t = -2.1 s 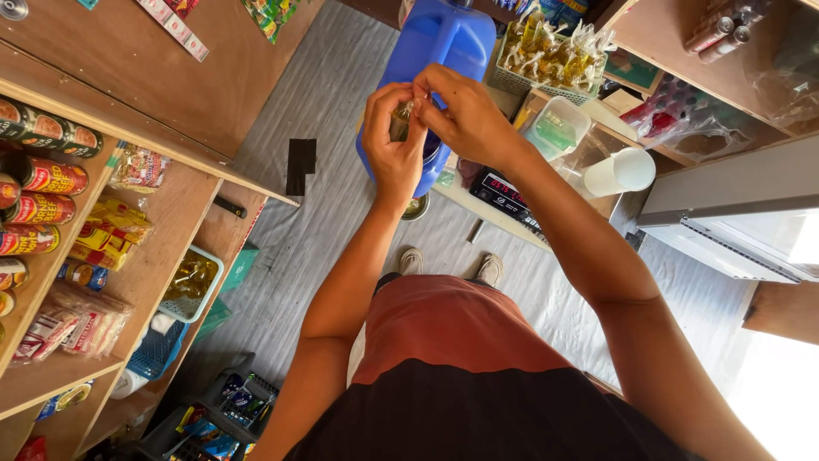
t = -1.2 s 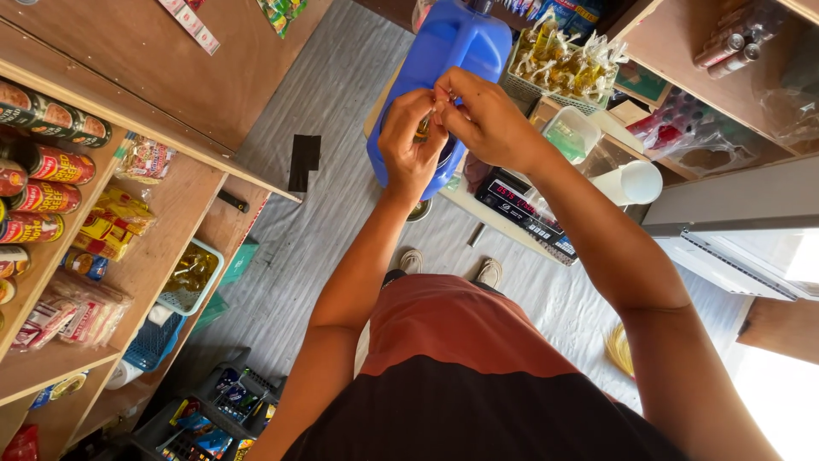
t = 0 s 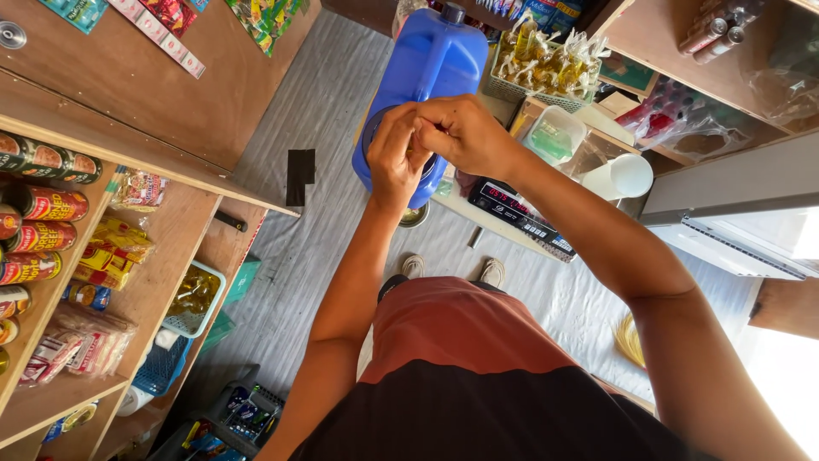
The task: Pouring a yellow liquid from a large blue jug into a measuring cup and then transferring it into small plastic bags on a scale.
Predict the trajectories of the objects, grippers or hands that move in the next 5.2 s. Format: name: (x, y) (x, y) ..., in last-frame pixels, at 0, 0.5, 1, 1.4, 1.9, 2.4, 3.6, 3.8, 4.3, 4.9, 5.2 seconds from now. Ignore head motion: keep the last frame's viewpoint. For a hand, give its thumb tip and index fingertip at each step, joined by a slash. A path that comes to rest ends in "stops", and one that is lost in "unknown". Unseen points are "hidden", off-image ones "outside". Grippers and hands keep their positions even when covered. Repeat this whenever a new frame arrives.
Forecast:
small plastic bag of yellow oil: (412, 141) (416, 141) (414, 140) (411, 139) (407, 135) (408, 143) (412, 158) (433, 175) (559, 204) (662, 161) (644, 123)
left hand: (432, 125)/(423, 116) (441, 128)/(429, 123) (432, 119)/(428, 109) (427, 116)/(426, 106) (426, 119)/(418, 112) (422, 123)/(420, 116) (431, 138)/(427, 123) (456, 154)/(453, 144) (584, 188)/(573, 182) (648, 186)/(670, 147) (629, 144)/(643, 110)
right hand: (418, 127)/(419, 137) (407, 134)/(436, 127) (415, 130)/(411, 115) (424, 115)/(426, 107) (426, 114)/(433, 117) (421, 118)/(422, 126) (426, 135)/(424, 145) (452, 151)/(458, 158) (587, 186)/(578, 195) (680, 161)/(678, 168) (668, 131)/(660, 133)

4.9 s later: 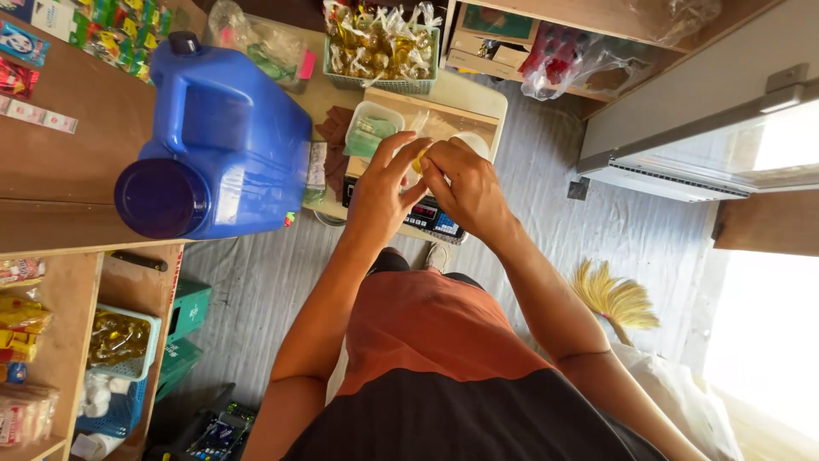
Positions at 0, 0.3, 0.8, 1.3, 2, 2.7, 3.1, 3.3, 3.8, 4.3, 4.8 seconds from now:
small plastic bag of yellow oil: (420, 161) (403, 120) outside (387, 13) hidden hidden hidden hidden hidden hidden hidden
translucent plastic measuring cup: (471, 147) (471, 147) (471, 147) (471, 147) (471, 147) (471, 147) (484, 156) (472, 175) (321, 240) (295, 227) (286, 209)
left hand: (428, 186)/(428, 143) (414, 140)/(408, 103) outside (388, 20)/(379, 7) (374, 20)/outside (466, 180)/(492, 113) (478, 188)/(487, 130) (467, 204)/(473, 146) (323, 267)/(302, 217) (274, 215)/(264, 209) (269, 201)/(269, 198)
right hand: (425, 163)/(430, 168) (409, 131)/(408, 133) (405, 97)/(409, 81) (402, 97)/(408, 86) (445, 123)/(448, 114) (498, 190)/(514, 168) (517, 198)/(513, 191) (505, 201)/(501, 192) (341, 238)/(346, 220) (304, 225)/(317, 222) (276, 195)/(293, 192)

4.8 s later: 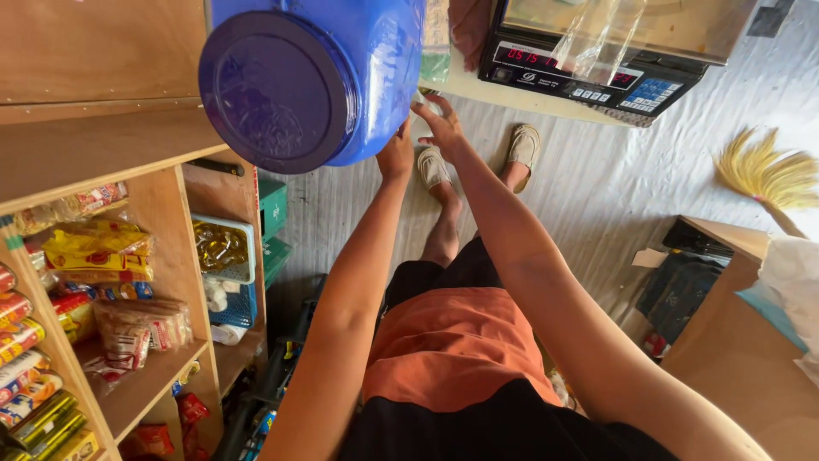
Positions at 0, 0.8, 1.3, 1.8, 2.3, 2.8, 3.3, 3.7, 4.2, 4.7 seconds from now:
large blue jug: (320, 70) (320, 70) (320, 70) (320, 70) (320, 70) (320, 70) (320, 70) (320, 70) (359, 54) (353, 67)
left hand: (406, 114)/(402, 110) (405, 107)/(411, 112) (395, 109)/(400, 106) (386, 112)/(393, 107) (388, 110)/(393, 108) (398, 102)/(391, 103) (427, 156)/(414, 136) (378, 67)/(313, 9) (358, 117)/(308, 64) (362, 149)/(314, 94)
right hand: (414, 105)/(425, 97) (424, 104)/(430, 97) (425, 104)/(430, 95) (424, 106)/(431, 95) (424, 105)/(431, 92) (425, 106)/(433, 94) (428, 107)/(435, 98) stops

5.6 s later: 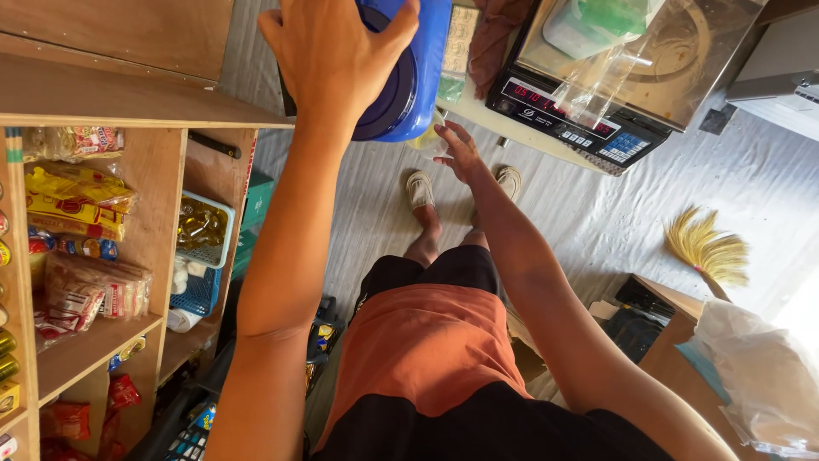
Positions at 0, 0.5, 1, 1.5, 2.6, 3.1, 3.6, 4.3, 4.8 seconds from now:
large blue jug: (390, 61) (386, 75) (381, 89) (382, 86) (386, 87) (391, 79) (381, 67) (364, 46) (364, 46)
left hand: (412, 8)/outside (367, 25)/outside (357, 51)/(319, 18) (357, 34)/(325, 15) (365, 28)/(336, 13) (366, 17)/(342, 11) unknown

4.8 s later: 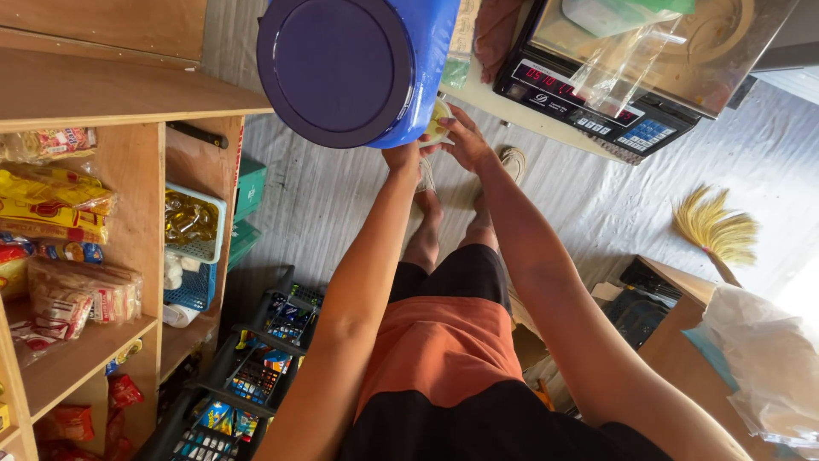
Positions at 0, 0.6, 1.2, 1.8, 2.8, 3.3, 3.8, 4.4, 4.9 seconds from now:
translucent plastic measuring cup: (436, 123) (439, 124) (436, 124) (435, 125) (463, 140) (490, 164) (542, 182) outside outside
left hand: (412, 118)/(416, 118) (414, 113)/(414, 109) (415, 117)/(416, 115) (416, 121)/(402, 111) (421, 141)/(340, 112) (423, 153)/(337, 126) (556, 274)/(553, 131) outside outside
right hand: (444, 120)/(439, 104) (443, 121)/(439, 104) (443, 122)/(440, 106) (442, 123)/(441, 107) (484, 142)/(480, 124) (526, 171)/(514, 145) (638, 190)/(561, 133) outside outside

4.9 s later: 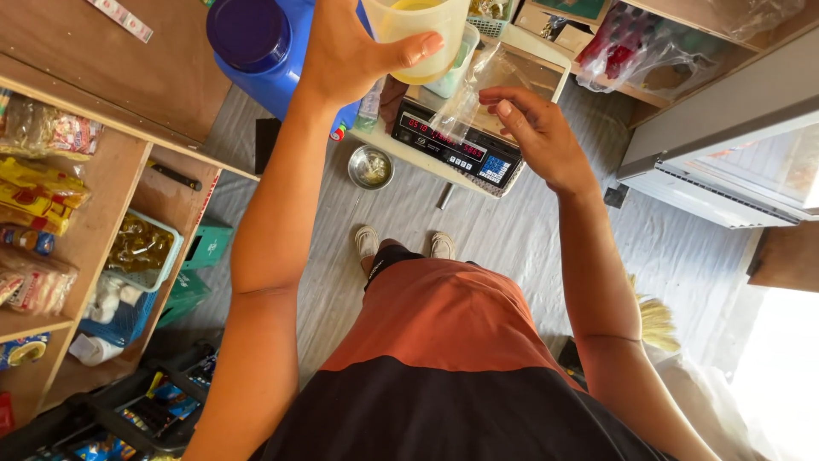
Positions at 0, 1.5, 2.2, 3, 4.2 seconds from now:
translucent plastic measuring cup: (417, 31) (426, 114) (351, 156) (328, 140) (330, 145)
left hand: (434, 48)/outside (433, 160)/(415, 76) (321, 163)/(309, 142) (316, 127)/(313, 130) (313, 128)/(320, 132)
right hand: (500, 105)/(481, 97) (465, 114)/(445, 96) (361, 155)/(362, 140) (325, 135)/(336, 132) (328, 131)/(337, 130)

